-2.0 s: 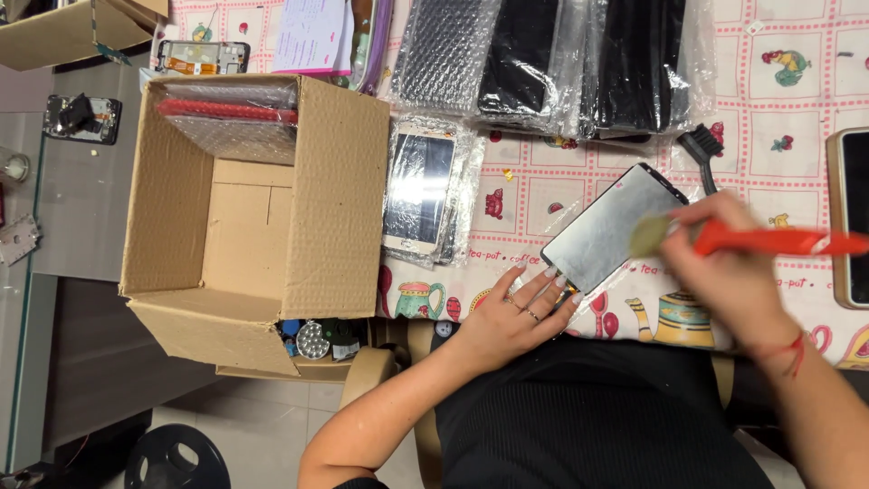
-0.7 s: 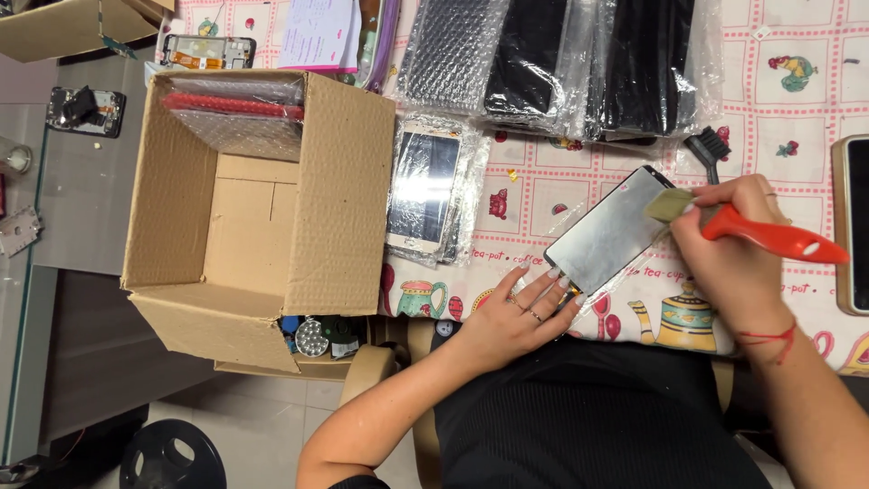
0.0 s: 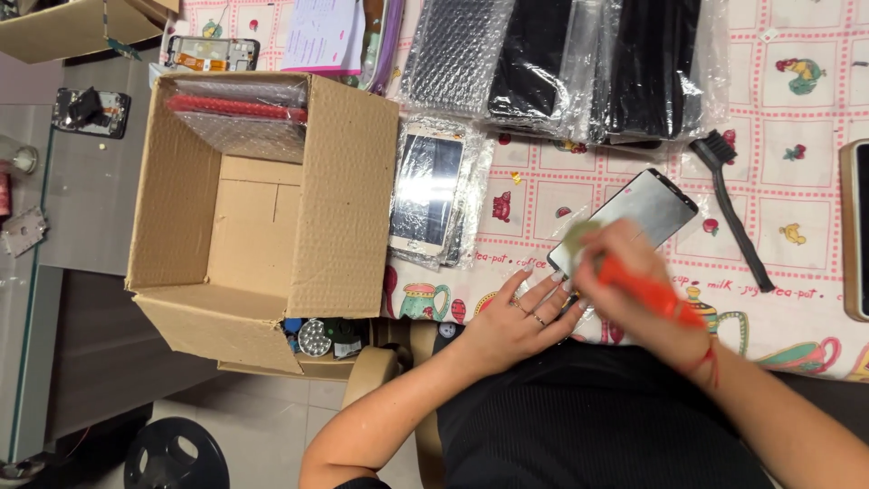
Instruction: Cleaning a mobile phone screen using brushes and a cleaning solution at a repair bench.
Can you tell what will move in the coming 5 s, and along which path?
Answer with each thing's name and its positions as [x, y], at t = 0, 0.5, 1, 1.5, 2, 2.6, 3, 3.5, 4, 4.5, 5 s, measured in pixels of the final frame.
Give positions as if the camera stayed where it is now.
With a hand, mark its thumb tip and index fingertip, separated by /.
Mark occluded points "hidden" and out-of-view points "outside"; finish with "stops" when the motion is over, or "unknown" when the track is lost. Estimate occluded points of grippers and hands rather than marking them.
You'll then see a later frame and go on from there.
red-handled paintbrush: [627, 278] [700, 214] [727, 208] [739, 217] [730, 253] [741, 247] [666, 314] [682, 305] [746, 273] [763, 226] [680, 302]
right hand: [586, 259]/[587, 259] [647, 210]/[655, 202] [681, 194]/[699, 220] [679, 205]/[691, 222] [659, 245]/[676, 243] [668, 238]/[684, 232] [610, 299]/[618, 301] [627, 281]/[633, 283] [689, 247]/[696, 240] [713, 220]/[718, 215] [618, 295]/[622, 289]

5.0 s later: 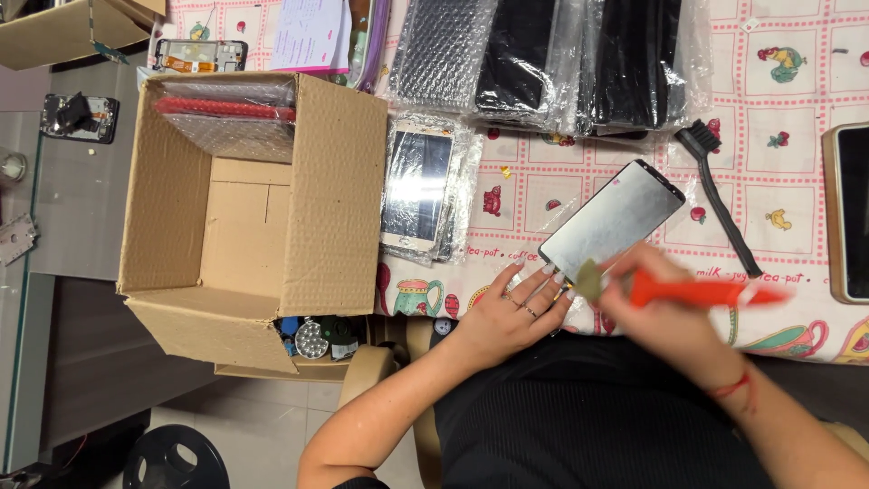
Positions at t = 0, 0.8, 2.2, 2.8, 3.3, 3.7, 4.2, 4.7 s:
red-handled paintbrush: [672, 291] [658, 288] [673, 215] [697, 211] [705, 277] [711, 248] [639, 268] [627, 273]
right hand: [611, 286]/[614, 280] [596, 277]/[608, 267] [618, 201]/[628, 193] [640, 197]/[652, 190] [640, 258]/[653, 250] [652, 231]/[666, 215] [588, 254]/[599, 245] [571, 260]/[584, 253]

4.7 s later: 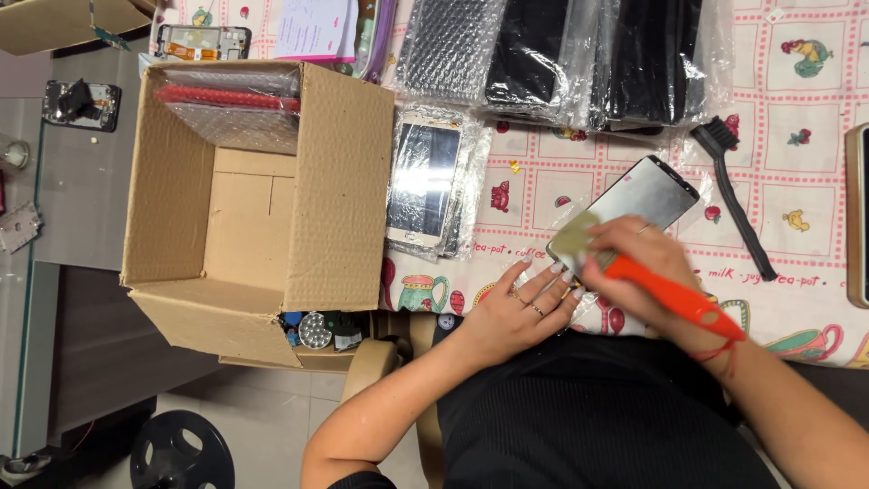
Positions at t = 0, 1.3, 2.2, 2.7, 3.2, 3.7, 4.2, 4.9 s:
red-handled paintbrush: [638, 276] [758, 286] [794, 154] stops
small black brush: [729, 197] [729, 197] [725, 198] [725, 198] [742, 240] [655, 287] [670, 277] [612, 282]
left hand: [567, 308]/[575, 296] [564, 312]/[584, 302] [582, 341]/[570, 305] [589, 341]/[587, 300] [560, 305]/[588, 293] [562, 306]/[589, 294] [556, 308]/[589, 290] [557, 299]/[594, 288]
right hand: [580, 260]/[593, 253] [677, 301]/[708, 268] [730, 241]/[755, 247] [735, 240]/[761, 258] [765, 302]/[747, 279] [667, 305]/[657, 292] [695, 296]/[667, 263] [645, 323]/[614, 280]

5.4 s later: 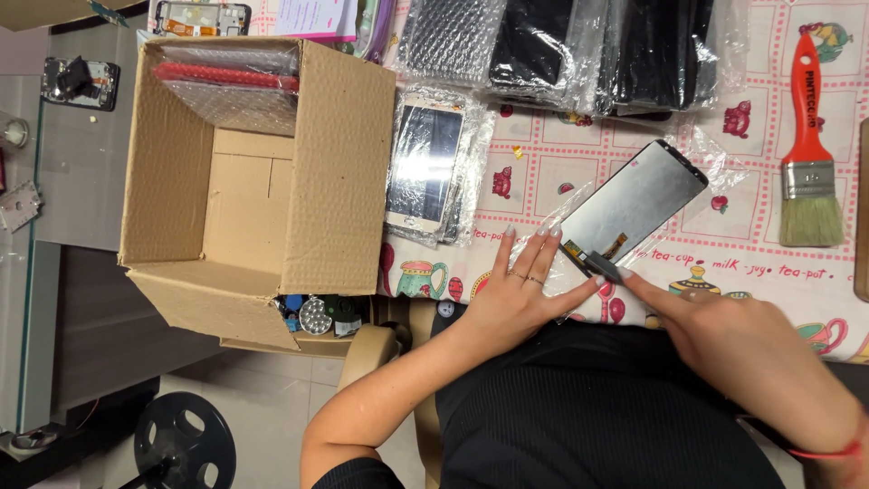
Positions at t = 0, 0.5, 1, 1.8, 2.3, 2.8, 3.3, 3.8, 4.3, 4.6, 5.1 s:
small black brush: [625, 278] [622, 276] [600, 258] [621, 270] [630, 262] [626, 257] [626, 218] [682, 165] [707, 178] [644, 179] [728, 199]
left hand: [559, 288]/[601, 279] [561, 288]/[602, 279] [559, 287]/[599, 277] [557, 287]/[595, 277] [554, 287]/[596, 277] [556, 288]/[580, 262] stops
right hand: [668, 326]/[631, 277] [662, 326]/[628, 274] [631, 300]/[606, 253] [662, 321]/[633, 272] [666, 310]/[639, 261] [665, 305]/[632, 249] [669, 274]/[639, 212] [718, 206]/[696, 162] [753, 216]/[726, 177] [691, 231]/[653, 177] [752, 237]/[739, 188]

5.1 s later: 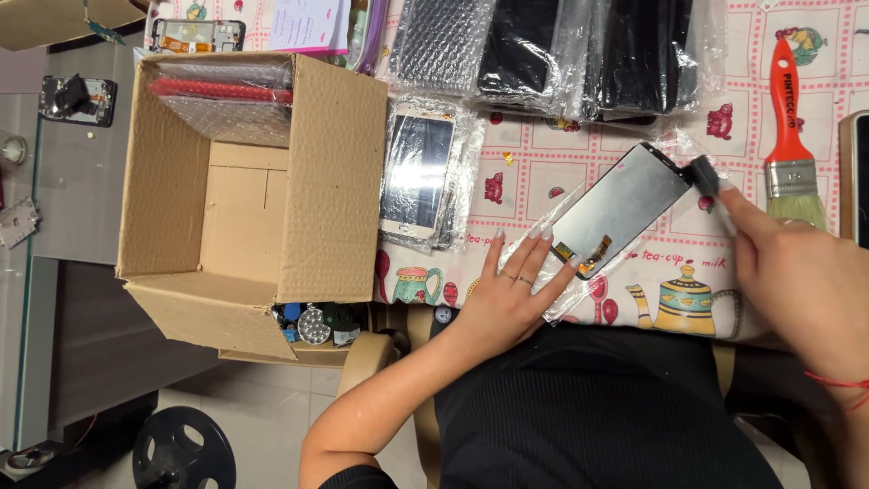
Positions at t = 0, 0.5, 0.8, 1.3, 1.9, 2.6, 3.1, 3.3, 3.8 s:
small black brush: [718, 198] [638, 288] [721, 225] [614, 302] [590, 295] [731, 209] [579, 258] [601, 230] [713, 182]
left hand: [549, 295]/[572, 266] [576, 332]/[574, 266] [573, 350]/[574, 265] [574, 357]/[579, 252] [576, 349]/[578, 252] stops
right hand: [743, 236]/[728, 188] [673, 330]/[643, 287] [738, 264]/[726, 217] [650, 339]/[609, 302] [600, 323]/[570, 281] [747, 241]/[738, 204] [612, 288]/[578, 256] [630, 264]/[600, 224] [728, 218]/[711, 180]

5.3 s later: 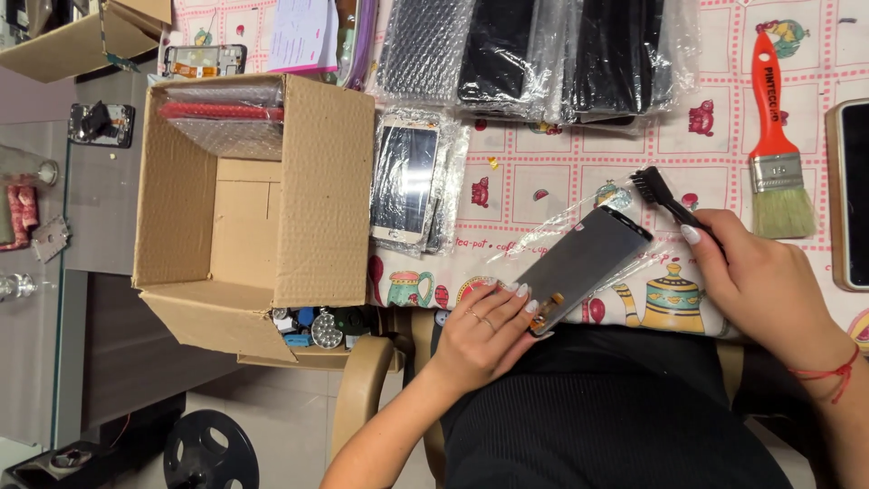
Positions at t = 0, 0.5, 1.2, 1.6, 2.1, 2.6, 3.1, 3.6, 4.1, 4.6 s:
red-handled paintbrush: [773, 136] [773, 136] [773, 130] [826, 144] [707, 212] [600, 308] [590, 305] [612, 274] [625, 227] [592, 260]
small black brush: [686, 217] [740, 196] [719, 185] stops
black phone screen with silver back: [580, 268] [572, 237] [569, 237] [559, 228] [556, 229] [545, 220] stops
clear plastic sleeve: [568, 247] [585, 257] [585, 257] [585, 257] [572, 245] [552, 208] stops
left hand: [536, 332]/[535, 310] [503, 261]/[515, 272] [512, 269]/[508, 270] [515, 294]/[491, 237] [549, 310]/[509, 247] stops
right hand: [700, 245]/[702, 221] [736, 223]/[748, 175] [764, 184]/[805, 162] [799, 148]/[783, 154] [646, 211]/[665, 205] [553, 293]/[563, 287] [546, 293]/[558, 289] [563, 273]/[572, 263] [597, 214]/[599, 206] [571, 243]/[575, 248]

